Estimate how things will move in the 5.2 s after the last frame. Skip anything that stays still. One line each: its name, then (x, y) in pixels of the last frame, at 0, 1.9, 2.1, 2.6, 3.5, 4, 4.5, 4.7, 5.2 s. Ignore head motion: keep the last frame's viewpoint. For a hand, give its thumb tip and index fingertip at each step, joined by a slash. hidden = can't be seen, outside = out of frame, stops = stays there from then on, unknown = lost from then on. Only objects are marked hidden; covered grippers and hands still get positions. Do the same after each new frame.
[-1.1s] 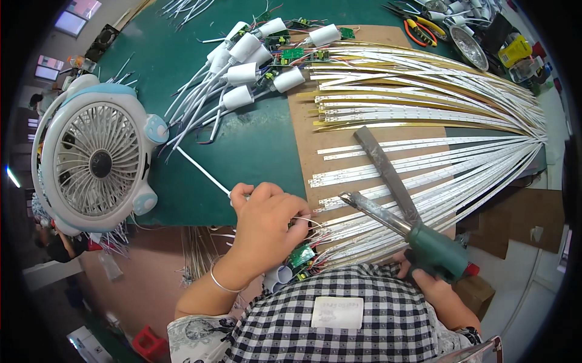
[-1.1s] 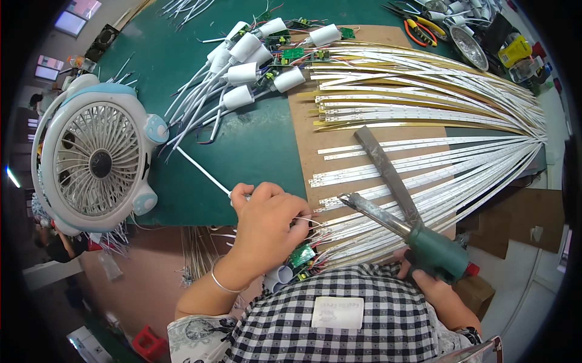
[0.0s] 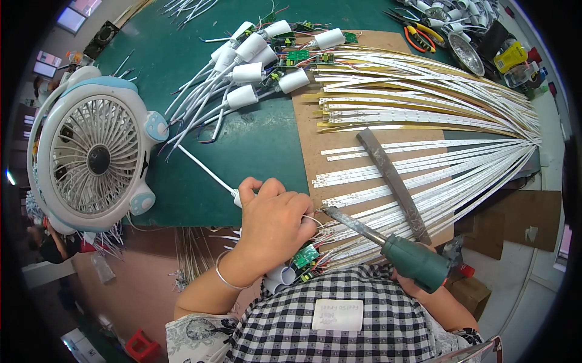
green soldering gun: (406, 257) (411, 260) (405, 259) (411, 259) (416, 253) (543, 171) (540, 126) (522, 192) (431, 243)
right hand: (390, 275)/(387, 259) (392, 270)/(392, 258) (390, 272)/(390, 255) (394, 278)/(390, 261) (398, 275)/(394, 256) (531, 177)/(531, 155) (529, 140)/(527, 121) (508, 215)/(510, 181) (420, 272)/(415, 239)

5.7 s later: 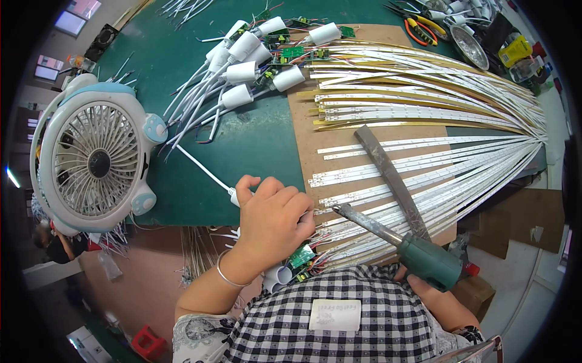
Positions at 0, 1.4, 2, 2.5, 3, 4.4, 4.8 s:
green soldering gun: (420, 254) (408, 256) (427, 249) (432, 244) (438, 242) (454, 227) (445, 225)
white lamp socket with cord and circuit board: (236, 196) (240, 193) (241, 194) (243, 196) (249, 203) (243, 237) (243, 237)
white lamp socket with cord and circuit board: (241, 73) (241, 73) (241, 73) (241, 73) (241, 73) (247, 78) (248, 180)
left hand: (302, 211)/(304, 211) (307, 213)/(305, 214) (305, 213)/(304, 213) (304, 216)/(303, 216) (305, 227)/(307, 215) (285, 116)/(287, 109) (306, 203)/(306, 197)
right hand: (403, 275)/(400, 253) (393, 276)/(387, 261) (412, 272)/(404, 243) (418, 271)/(415, 236) (423, 270)/(420, 233) (444, 255)/(438, 220) (433, 255)/(428, 223)

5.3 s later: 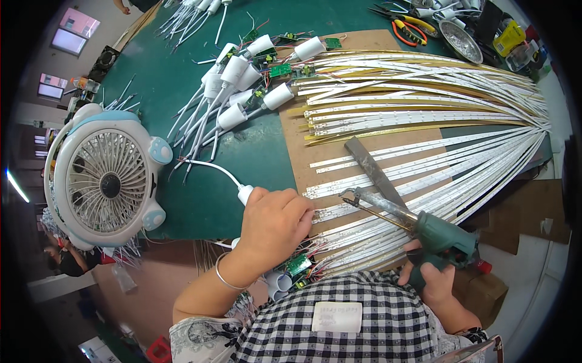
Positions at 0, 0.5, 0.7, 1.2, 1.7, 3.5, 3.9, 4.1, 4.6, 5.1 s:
green soldering gun: (436, 234) (431, 239) (426, 246) (414, 250) (410, 250) (408, 250) (412, 249) stops
right hand: (423, 265)/(420, 232) (417, 269)/(417, 233) (410, 275)/(411, 241) (401, 278)/(398, 251) (398, 278)/(399, 247) (397, 275)/(396, 257) (397, 276)/(396, 258) (399, 277)/(398, 258) (401, 276)/(402, 251) (402, 276)/(404, 244)

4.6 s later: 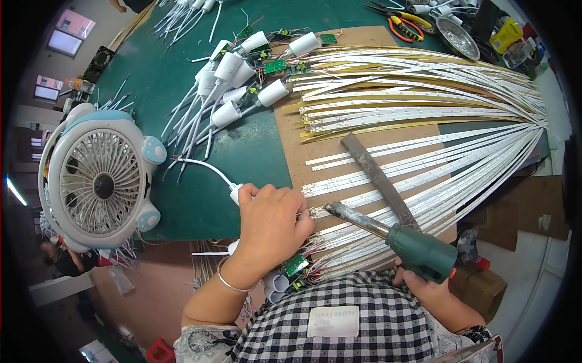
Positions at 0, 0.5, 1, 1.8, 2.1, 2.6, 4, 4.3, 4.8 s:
right hand: (401, 274)/(401, 250) (401, 274)/(403, 242) (397, 279)/(396, 256) (395, 278)/(394, 265) (394, 278)/(394, 263) (393, 282)/(391, 263) (403, 277)/(403, 257) stops

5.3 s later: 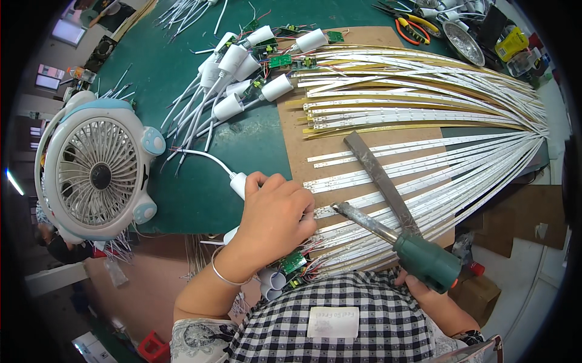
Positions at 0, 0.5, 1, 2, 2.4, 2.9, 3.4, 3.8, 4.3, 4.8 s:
green soldering gun: (418, 254) (407, 255) (424, 255) (424, 251) (427, 248) (436, 240) (456, 234) (454, 234) (451, 233) (433, 244)
white lamp socket with cord and circuit board: (276, 87) (276, 87) (276, 87) (276, 87) (276, 87) (276, 87) (276, 91) (276, 94) (276, 98) (254, 178)
left hand: (303, 214)/(302, 215) (304, 214)/(304, 213) (304, 215)/(304, 213) (299, 205)/(300, 206) (296, 227)/(298, 221) (281, 218)/(283, 208) (319, 70)/(320, 58) (329, 69)/(330, 65) (306, 56)/(305, 62) (299, 225)/(306, 217)
right hand: (402, 278)/(400, 260) (391, 278)/(390, 262) (402, 275)/(398, 258) (406, 276)/(404, 247) (407, 276)/(407, 243) (418, 268)/(419, 235) (435, 262)/(441, 228) (439, 261)/(438, 228) (436, 258)/(433, 228) (414, 272)/(415, 240)

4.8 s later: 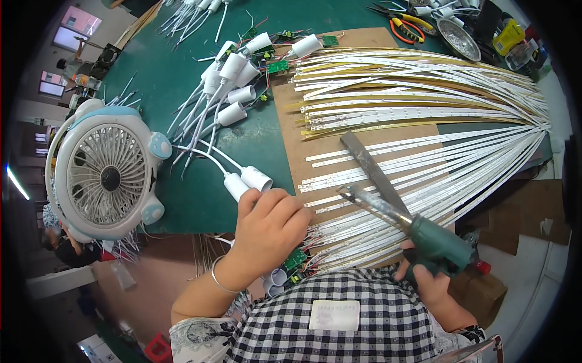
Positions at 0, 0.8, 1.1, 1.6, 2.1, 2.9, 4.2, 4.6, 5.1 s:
green soldering gun: (432, 240) (409, 253) (405, 253) (409, 252) stops
left hand: (300, 223)/(306, 215) (305, 227)/(313, 216) (304, 224)/(312, 214) (304, 226)/(312, 215) (303, 225)/(310, 214) (302, 217)/(309, 210) (303, 219)/(310, 212) (295, 218)/(311, 204) (300, 229)/(308, 222)
right hand: (413, 268)/(414, 236) (395, 277)/(396, 249) (392, 275)/(393, 251) (393, 275)/(395, 251) (397, 278)/(401, 249) (394, 281)/(400, 255) (397, 278)/(397, 258) (396, 278)/(397, 259) (396, 279)/(401, 254)

